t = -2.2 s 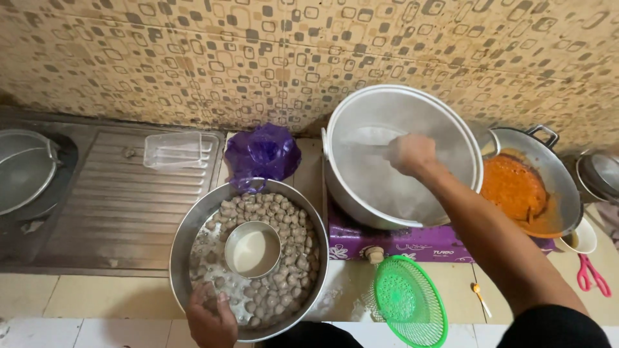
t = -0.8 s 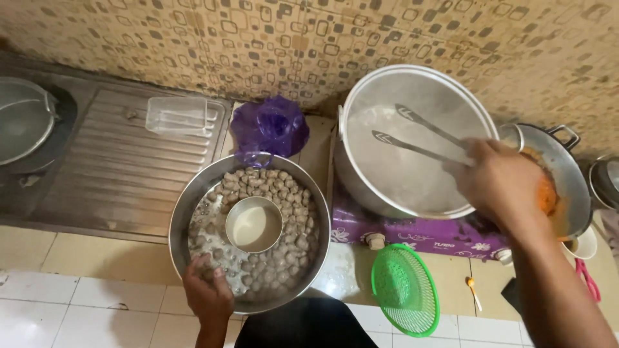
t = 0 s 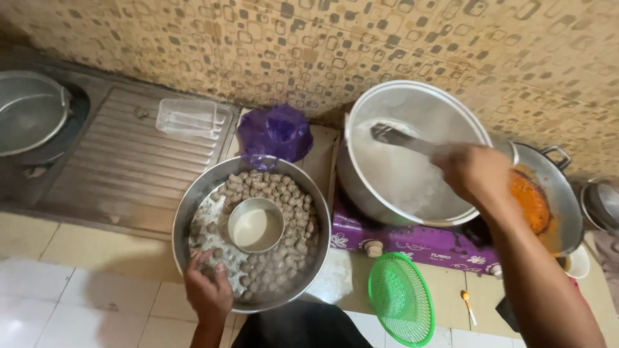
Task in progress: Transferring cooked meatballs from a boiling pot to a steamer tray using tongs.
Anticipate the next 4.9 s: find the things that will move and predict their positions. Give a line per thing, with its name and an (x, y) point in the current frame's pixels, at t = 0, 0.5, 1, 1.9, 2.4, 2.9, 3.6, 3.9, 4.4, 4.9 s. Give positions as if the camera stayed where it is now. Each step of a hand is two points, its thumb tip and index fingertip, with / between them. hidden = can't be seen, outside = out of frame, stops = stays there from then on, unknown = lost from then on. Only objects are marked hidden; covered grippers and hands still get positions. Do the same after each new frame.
metal tongs: (414, 144) (338, 267) (447, 191) (374, 249) (451, 192) (418, 200) (422, 192) (431, 180) (371, 248) (465, 189)
grey meatball: hidden hidden hidden hidden hidden hidden hidden (398, 179) (323, 236) hidden
right hand: (448, 168)/(452, 163) (361, 282)/(365, 268) (463, 200)/(492, 205) (410, 275)/(401, 260) (478, 225)/(493, 220) (441, 200)/(455, 199) (441, 197)/(456, 194) (458, 187)/(466, 186) (404, 267)/(397, 252) (492, 199)/(510, 202)

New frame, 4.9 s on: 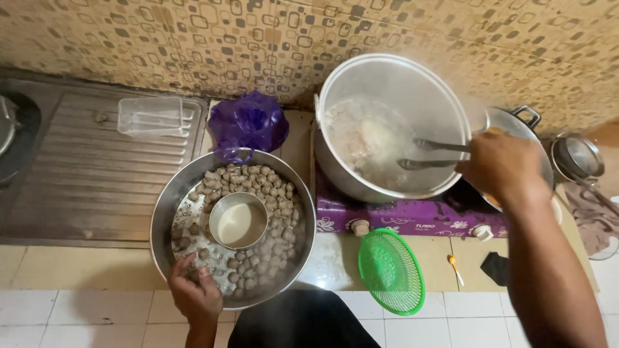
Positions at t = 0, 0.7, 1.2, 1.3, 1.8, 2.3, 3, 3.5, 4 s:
metal tongs: (440, 156) (444, 139) (350, 226) (423, 198) (417, 169) (428, 155) (439, 158) (378, 167) (431, 163)
right hand: (466, 162)/(483, 163) (477, 149)/(491, 144) (390, 242)/(386, 226) (445, 209)/(446, 187) (440, 151)/(447, 156) (474, 171)/(473, 159) (472, 185)/(480, 162) (396, 166)/(414, 164) (461, 182)/(466, 172)

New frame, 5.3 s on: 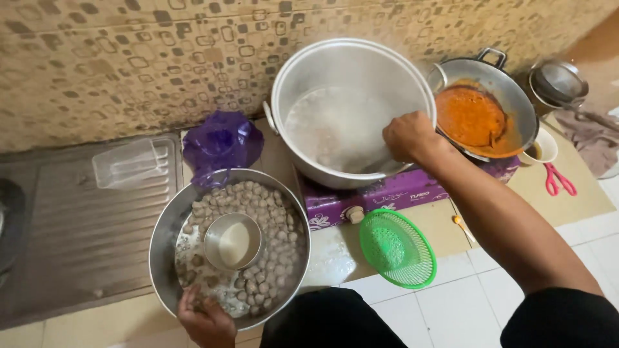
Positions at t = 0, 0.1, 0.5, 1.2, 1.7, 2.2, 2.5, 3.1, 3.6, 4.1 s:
metal tongs: (377, 158) (376, 158) (399, 136) (396, 221) (384, 138) (318, 120) (324, 113) (345, 112) (341, 100) (419, 127)
left hand: (205, 296)/(193, 290) (205, 295)/(189, 291) (212, 299)/(198, 289) (209, 304)/(194, 292) (210, 310)/(193, 297) (215, 302)/(194, 293) stops
right hand: (398, 136)/(405, 138) (398, 137)/(406, 138) (437, 143)/(435, 132) (394, 237)/(404, 193) (411, 158)/(421, 127) (340, 111)/(347, 111) (347, 110)/(355, 111) (369, 106)/(378, 104) (360, 96)/(373, 98) (442, 129)/(463, 116)

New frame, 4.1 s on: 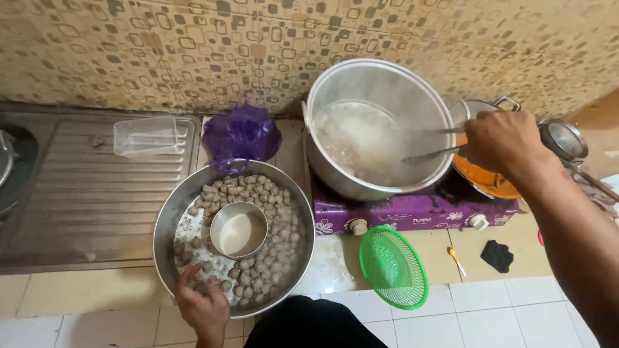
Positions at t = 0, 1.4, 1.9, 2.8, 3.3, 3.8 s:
metal tongs: (440, 144) (311, 252) (453, 149) (410, 144) (352, 212) (414, 159)
right hand: (462, 149)/(484, 140) (330, 263)/(332, 243) (479, 179)/(496, 142) (437, 141)/(439, 133) (382, 218)/(379, 202) (451, 182)/(454, 157)

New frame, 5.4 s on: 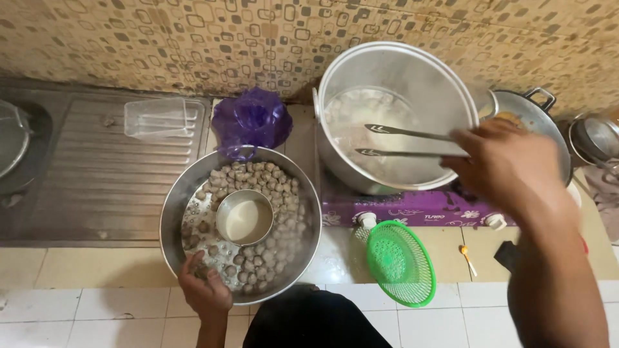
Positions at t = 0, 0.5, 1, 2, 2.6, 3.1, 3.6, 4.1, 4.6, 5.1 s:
metal tongs: (418, 144) (385, 147) (357, 208) (387, 152) (338, 231) (380, 108) (357, 113) (370, 118) (383, 117) (337, 237)
grey meatball: hidden (358, 153) (313, 210) hidden hidden hidden hidden hidden hidden hidden
grey meatball: hidden hidden hidden hidden hidden hidden hidden hidden (352, 114) (293, 227)
right hand: (447, 162)/(450, 137) (410, 146)/(418, 141) (383, 217)/(379, 192) (416, 149)/(418, 144) (363, 233)/(356, 209) (406, 120)/(412, 100) (382, 113)/(390, 113) (392, 123)/(408, 117) (413, 126)/(420, 123) (363, 250)/(360, 235)

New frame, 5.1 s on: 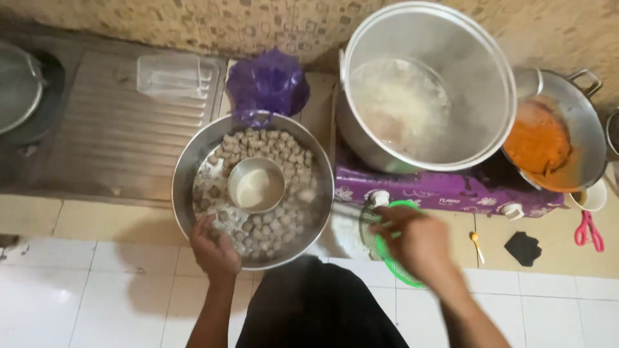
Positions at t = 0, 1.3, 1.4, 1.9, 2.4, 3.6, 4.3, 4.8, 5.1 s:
metal tongs: (350, 210) (461, 77) (490, 75) (467, 122) (495, 96) (467, 94) (469, 72) (452, 105) (399, 102)
left hand: (225, 231)/(202, 214) (223, 232)/(210, 214) (223, 232)/(208, 214) (210, 223)/(211, 211) (223, 229)/(212, 212) (220, 228)/(203, 210) (227, 219)/(212, 203) (223, 219)/(208, 205) (224, 222)/(213, 206)
right hand: (376, 225)/(374, 210) (489, 99)/(507, 94) (513, 98)/(540, 101) (506, 103)/(521, 104) (534, 95)/(540, 100) (489, 119)/(508, 91) (491, 86)/(513, 74) (483, 107)/(489, 94) (427, 87)/(433, 93)

